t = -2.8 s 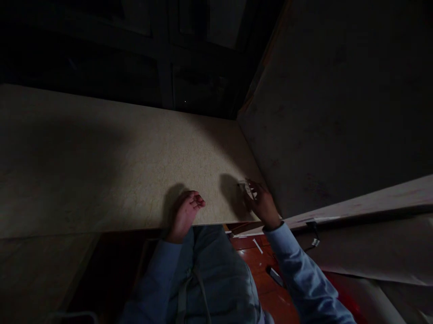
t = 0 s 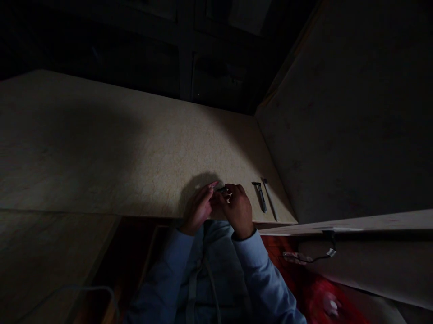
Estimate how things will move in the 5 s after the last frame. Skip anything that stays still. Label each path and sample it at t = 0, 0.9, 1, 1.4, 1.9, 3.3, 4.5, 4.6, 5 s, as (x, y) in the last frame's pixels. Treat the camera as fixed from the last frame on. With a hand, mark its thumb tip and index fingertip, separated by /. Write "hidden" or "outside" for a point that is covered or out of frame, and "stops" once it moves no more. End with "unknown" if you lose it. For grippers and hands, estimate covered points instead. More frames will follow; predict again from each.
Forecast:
clear plastic blade case: (217, 193) (218, 194) (218, 193) (219, 194) (219, 196) (220, 195) (217, 197) (216, 197) (204, 194)
razor cartridge with teal strip: (221, 189) (222, 191) (221, 191) (221, 191) (221, 195) (221, 195) (218, 199) (217, 198) (205, 195)
left hand: (213, 188)/(218, 182) (218, 192)/(218, 184) (219, 194)/(218, 185) stops
right hand: (220, 192)/(221, 189) (228, 191)/(226, 188) (228, 190)/(225, 188) (226, 191)/(224, 192) (226, 192)/(223, 194) (228, 194)/(224, 195) (225, 199)/(220, 194) stops

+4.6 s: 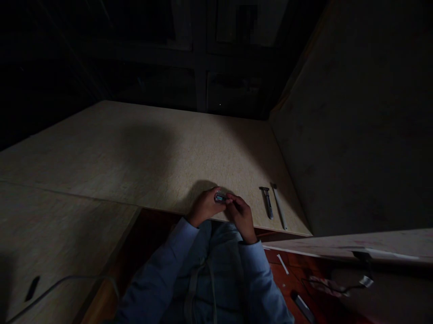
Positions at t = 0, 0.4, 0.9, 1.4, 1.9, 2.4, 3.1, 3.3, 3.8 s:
clear plastic blade case: (220, 198) (210, 195) (207, 193) (209, 192) (208, 194) (207, 193) (204, 184) stops
razor cartridge with teal strip: (220, 199) (210, 196) (207, 194) (207, 194) (207, 194) (207, 194) (204, 185) stops
left hand: (228, 204)/(226, 191) (216, 202)/(214, 188) (210, 198)/(212, 186) (208, 196)/(213, 194) (209, 197)/(211, 191) (208, 199)/(208, 184) (206, 190)/(204, 175) stops
right hand: (227, 200)/(225, 195) (228, 200)/(226, 196) (226, 203)/(224, 199) (225, 202)/(223, 199) (214, 194)/(209, 193) (260, 206)/(256, 201) (279, 204)/(282, 202) (278, 201)/(281, 202) (272, 197)/(282, 202)

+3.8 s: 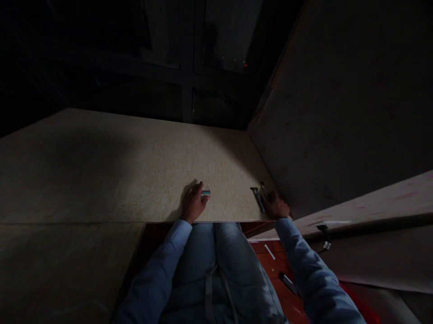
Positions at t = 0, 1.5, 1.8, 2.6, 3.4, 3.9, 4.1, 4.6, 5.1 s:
black and silver razor handle: (260, 202) (260, 202) (260, 202) (259, 192) (196, 202) (195, 205) (199, 207) (202, 214) (211, 211)
white toothbrush: (267, 196) (268, 194) (268, 194) (264, 194) (224, 195) (219, 195) stops
dark razor cartridge: (254, 188) (254, 188) (254, 188) (254, 188) (195, 187) (201, 194) (209, 196) (215, 201) (225, 201)
left hand: (207, 197)/(205, 182) (207, 197)/(202, 185) (208, 196)/(201, 184) (258, 201)/(258, 198) (199, 196)/(196, 202) (196, 194)/(202, 202) (202, 196)/(208, 205) (209, 202)/(212, 213) (217, 202)/(218, 216)
right hand: (261, 195)/(268, 198) (264, 195)/(269, 198) (265, 197)/(268, 199) (263, 198)/(264, 202) (220, 196)/(224, 200) (214, 199)/(216, 203) (210, 198)/(209, 194) (220, 205)/(210, 195) (229, 207)/(218, 194)

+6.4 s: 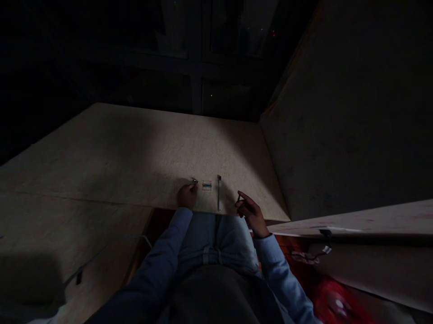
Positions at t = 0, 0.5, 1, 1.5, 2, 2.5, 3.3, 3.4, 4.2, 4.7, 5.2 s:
white toothbrush: (219, 193) (219, 193) (219, 193) (219, 193) (219, 193) (219, 193) (222, 192) (221, 192) (225, 197) (232, 203) (238, 207)
dark razor cartridge: (238, 200) (235, 185) (230, 185) (235, 190) (231, 192) (227, 192) (239, 196) (241, 196) (251, 190) (242, 194) (241, 195)
left hand: (198, 185)/(198, 189) (196, 183)/(195, 186) (195, 184)/(193, 183) (192, 186)/(194, 185) (197, 186)/(193, 184) (196, 188)/(193, 184) (222, 198)/(222, 193) (222, 198)/(223, 194) (225, 191)/(224, 212) (232, 195)/(231, 219) (237, 202)/(236, 224)
right hand: (238, 204)/(237, 192) (233, 192)/(231, 183) (229, 190)/(225, 184) (235, 197)/(232, 189) (232, 196)/(231, 188) (226, 196)/(225, 190) (241, 200)/(238, 193) (243, 200)/(240, 194) (259, 194)/(246, 185) (249, 197)/(234, 188) (251, 197)/(235, 190)

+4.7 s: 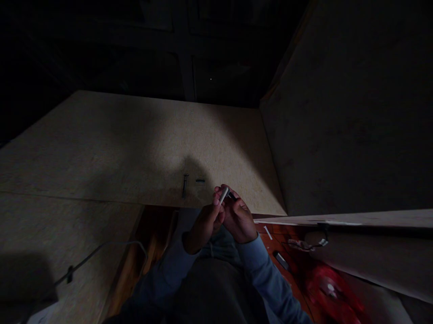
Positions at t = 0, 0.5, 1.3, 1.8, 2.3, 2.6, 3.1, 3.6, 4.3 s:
white toothbrush: (219, 206) (226, 209) (224, 211) (221, 207) (212, 207) (205, 204) (207, 206) (202, 203) (208, 205)
dark razor cartridge: (231, 195) (231, 196) (230, 196) (230, 198) (227, 201) (225, 201) (224, 204) (219, 206) (220, 212)
left hand: (218, 197)/(219, 222) (224, 205)/(224, 227) (222, 207)/(224, 230) (220, 203)/(226, 221) (224, 205)/(223, 217) (222, 203)/(218, 213) (222, 203)/(217, 213) (213, 197)/(209, 210) (217, 197)/(217, 212)
right hand: (238, 199)/(223, 187) (240, 199)/(225, 189) (239, 202)/(224, 190) (235, 204)/(225, 191) (232, 207)/(221, 192) (221, 209)/(225, 195) (222, 210)/(224, 196) (226, 212)/(224, 208) (220, 222)/(219, 206)

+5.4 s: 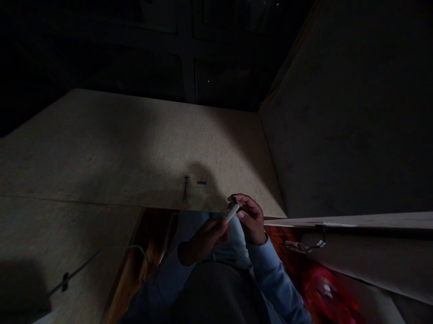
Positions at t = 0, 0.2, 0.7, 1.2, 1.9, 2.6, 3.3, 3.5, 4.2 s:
white toothbrush: (227, 221) (227, 221) (219, 215) (216, 220) (216, 220) (214, 214) (214, 216) (213, 215) (207, 199)
dark razor cartridge: (235, 202) (236, 202) (231, 207) (227, 205) (228, 205) (226, 207) (226, 210) (225, 208) (234, 205)
left hand: (228, 218)/(226, 240) (227, 219)/(225, 242) (220, 213)/(226, 229) (216, 212)/(225, 231) (218, 211)/(225, 230) (214, 210)/(222, 225) (215, 212)/(218, 232) (213, 211)/(219, 227) (210, 201)/(214, 202)
right hand: (237, 212)/(235, 198) (238, 212)/(234, 198) (233, 214)/(230, 199) (231, 210)/(224, 198) (232, 207)/(224, 198) (228, 214)/(225, 200) (227, 215)/(225, 203) (226, 214)/(224, 202) (236, 210)/(234, 202)

